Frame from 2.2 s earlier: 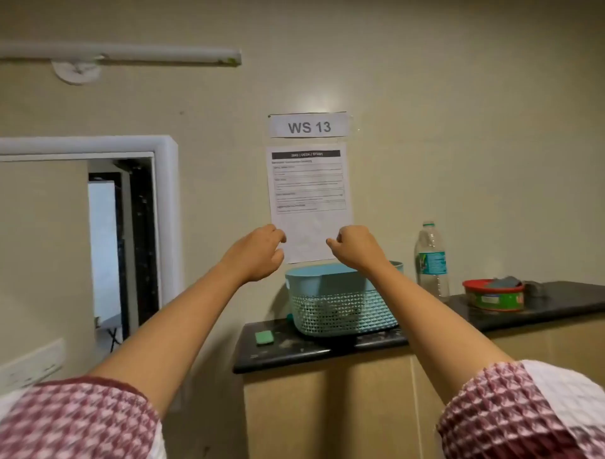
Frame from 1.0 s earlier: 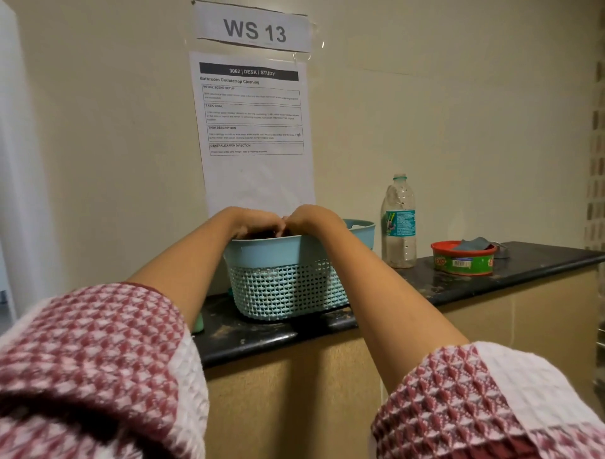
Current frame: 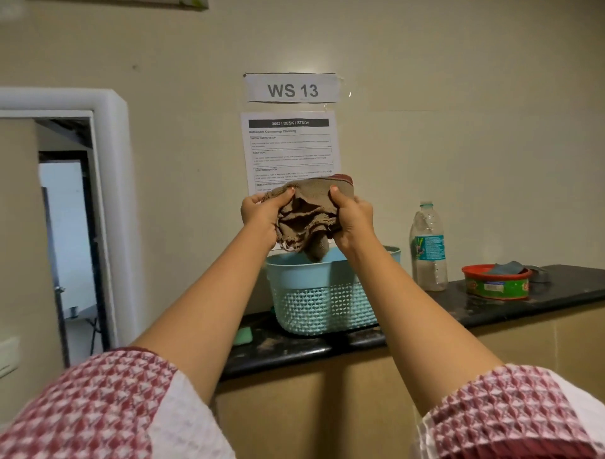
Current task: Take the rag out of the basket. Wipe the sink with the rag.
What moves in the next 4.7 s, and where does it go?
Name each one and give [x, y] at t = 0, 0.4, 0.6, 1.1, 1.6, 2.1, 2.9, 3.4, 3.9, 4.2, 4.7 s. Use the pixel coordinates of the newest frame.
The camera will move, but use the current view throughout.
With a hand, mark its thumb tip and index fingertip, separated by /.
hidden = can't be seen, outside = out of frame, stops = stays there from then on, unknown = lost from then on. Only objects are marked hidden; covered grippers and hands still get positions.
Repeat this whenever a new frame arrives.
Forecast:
brown rag with red trim: [308, 213] [181, 369] outside outside outside outside outside outside outside outside outside
left hand: [298, 194]/[280, 198] [146, 330]/[176, 330] outside outside outside outside outside outside outside outside outside
right hand: [324, 193]/[325, 193] [201, 329]/[195, 333] outside outside outside outside outside outside outside outside outside

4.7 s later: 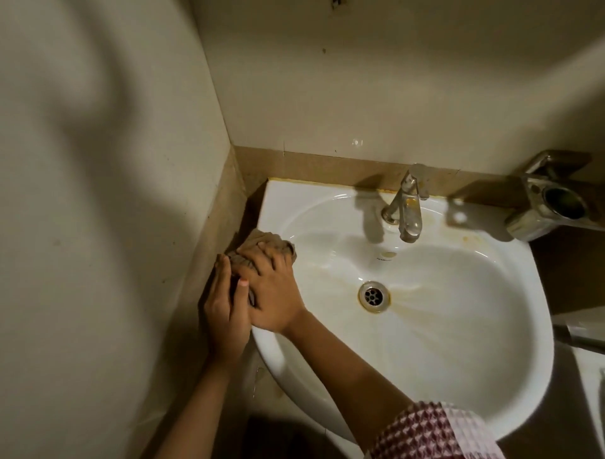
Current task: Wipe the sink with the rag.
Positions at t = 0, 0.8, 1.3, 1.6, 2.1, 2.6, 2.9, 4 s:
brown rag with red trim: [263, 256] [273, 235] [267, 332] [260, 289] [306, 366] [301, 290] [347, 330] [287, 268]
left hand: [244, 278]/[226, 256] [227, 265]/[232, 257] [241, 356]/[237, 336] [243, 321]/[222, 300] [288, 346]/[267, 315] [280, 279]/[268, 251] [278, 293]/[269, 266] [267, 271]/[263, 244]
right hand: [233, 284]/[230, 262] [242, 259]/[250, 226] [239, 374]/[245, 323] [227, 315]/[243, 271] [277, 392]/[287, 329] [280, 301]/[288, 270] [316, 333]/[332, 306] [273, 274]/[280, 246]

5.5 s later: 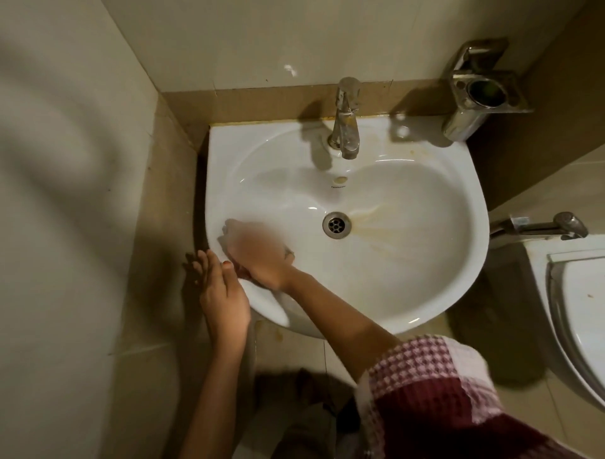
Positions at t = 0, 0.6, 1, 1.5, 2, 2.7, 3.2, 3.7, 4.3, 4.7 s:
brown rag with red trim: [253, 250] [274, 275] [264, 295] [341, 321] [304, 247] [245, 250] [276, 173] [323, 184] [240, 164] [290, 143]
left hand: [224, 263]/[206, 249] [240, 268]/[215, 258] [227, 286]/[224, 279] [309, 313]/[291, 295] [283, 256]/[273, 239] [222, 223]/[202, 207] [257, 188]/[243, 165] [275, 183]/[260, 157] [203, 167]/[197, 164] [234, 157]/[215, 139]
right hand: [227, 251]/[234, 227] [261, 272]/[259, 254] [240, 329]/[229, 272] [316, 351]/[307, 295] [282, 256]/[283, 235] [223, 252]/[221, 227] [255, 184]/[275, 157] [310, 168]/[343, 181] [205, 163]/[220, 146] [265, 152]/[282, 127]

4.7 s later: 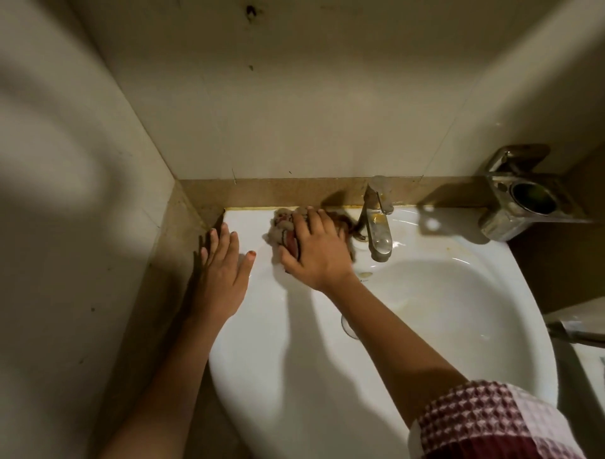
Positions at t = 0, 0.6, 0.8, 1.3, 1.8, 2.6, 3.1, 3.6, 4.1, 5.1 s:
brown rag with red trim: [310, 233] [268, 230] [278, 232] [375, 280] [379, 236] [438, 182] [375, 209] [394, 245] [425, 228] [437, 232]
left hand: [248, 250]/[229, 226] [249, 248]/[220, 222] [258, 255]/[229, 225] [311, 250]/[314, 239] [360, 268]/[378, 269] [361, 231]/[373, 212] [364, 256]/[381, 257] [362, 272]/[368, 242] [360, 294]/[366, 268] [396, 294]/[393, 258]
right hand: [283, 245]/[302, 215] [239, 251]/[248, 223] [254, 257]/[268, 220] [376, 305]/[385, 269] [371, 265]/[372, 226] [425, 189]/[415, 170] [376, 223]/[366, 208] [388, 254]/[383, 240] [413, 240]/[427, 209] [406, 242]/[433, 209]

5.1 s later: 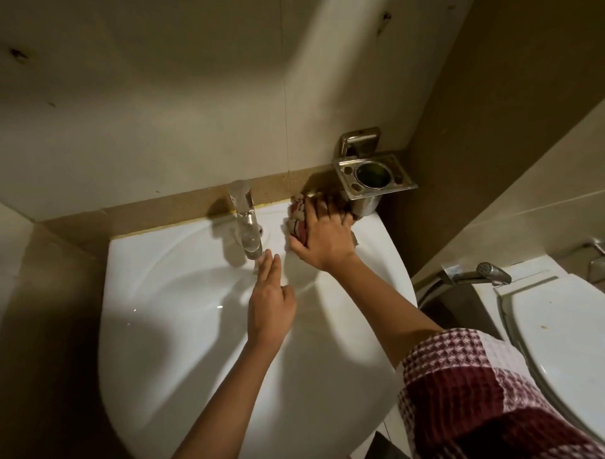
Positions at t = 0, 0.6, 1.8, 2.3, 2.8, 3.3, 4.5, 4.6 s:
brown rag with red trim: [317, 218] [361, 243] [266, 286] [285, 285] [329, 290] [321, 296] [401, 303] [395, 283]
left hand: [282, 283]/[276, 251] [274, 297]/[268, 263] [209, 318]/[194, 283] [236, 327]/[228, 293] [241, 344]/[234, 313] [249, 348]/[245, 319] [335, 322]/[322, 298] [331, 323]/[320, 301]
right hand: [290, 233]/[311, 198] [320, 260]/[352, 225] [236, 282]/[285, 273] [261, 286]/[305, 265] [295, 309]/[307, 276] [299, 320]/[299, 285] [372, 318]/[383, 275] [368, 303]/[376, 259]

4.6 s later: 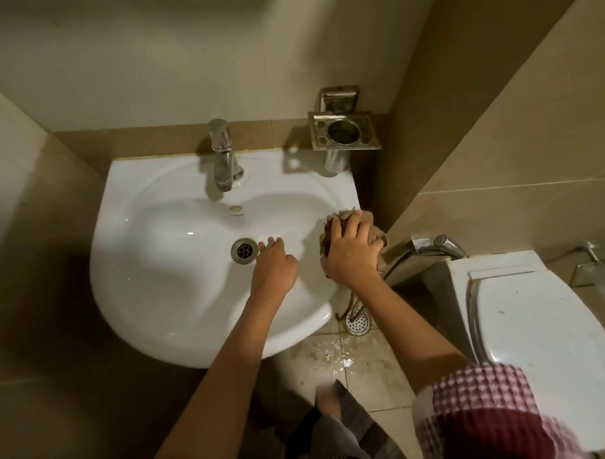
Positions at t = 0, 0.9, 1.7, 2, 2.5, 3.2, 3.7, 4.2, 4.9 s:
brown rag with red trim: [351, 238] [317, 304] [258, 332] [312, 298] [211, 302] [237, 277] [235, 245] [276, 239] [131, 245]
left hand: [280, 257]/[279, 240] [194, 336]/[195, 311] [182, 311]/[187, 299] [194, 311]/[194, 306] [184, 294]/[179, 287] [201, 273]/[192, 257] [207, 259]/[198, 243] [212, 267]/[194, 243] [76, 265]/[74, 256]
right hand: [323, 250]/[339, 213] [292, 315]/[302, 301] [238, 337]/[263, 322] [278, 315]/[301, 298] [181, 321]/[188, 285] [203, 300]/[211, 260] [214, 258]/[220, 233] [247, 249]/[265, 222] [92, 253]/[133, 221]

